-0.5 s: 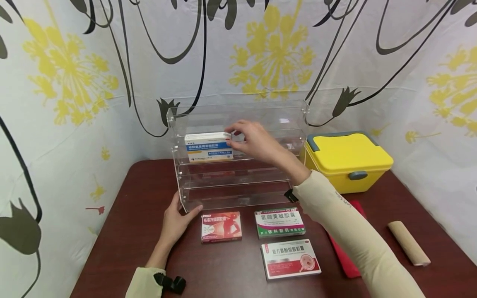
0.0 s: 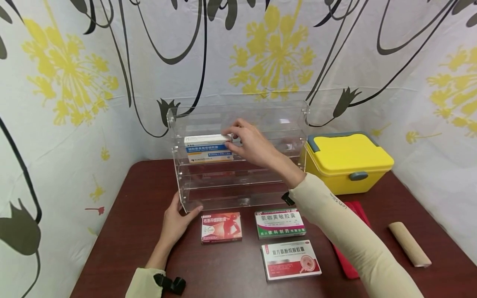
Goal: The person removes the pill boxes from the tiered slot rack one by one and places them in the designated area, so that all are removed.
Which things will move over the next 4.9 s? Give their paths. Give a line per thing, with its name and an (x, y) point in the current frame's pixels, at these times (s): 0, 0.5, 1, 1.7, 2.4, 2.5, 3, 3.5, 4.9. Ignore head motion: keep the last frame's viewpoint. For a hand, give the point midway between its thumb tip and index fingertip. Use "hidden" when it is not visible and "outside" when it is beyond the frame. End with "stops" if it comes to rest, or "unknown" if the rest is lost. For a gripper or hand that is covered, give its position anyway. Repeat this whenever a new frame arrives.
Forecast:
white and blue medicine box: (209, 149) (208, 149) (208, 148) (208, 138) (208, 125) (208, 128) (214, 179) (222, 235) (227, 264)
right hand: (227, 140) (228, 139) (229, 138) (230, 127) (234, 116) (235, 119) (242, 170) (247, 223) (247, 247)

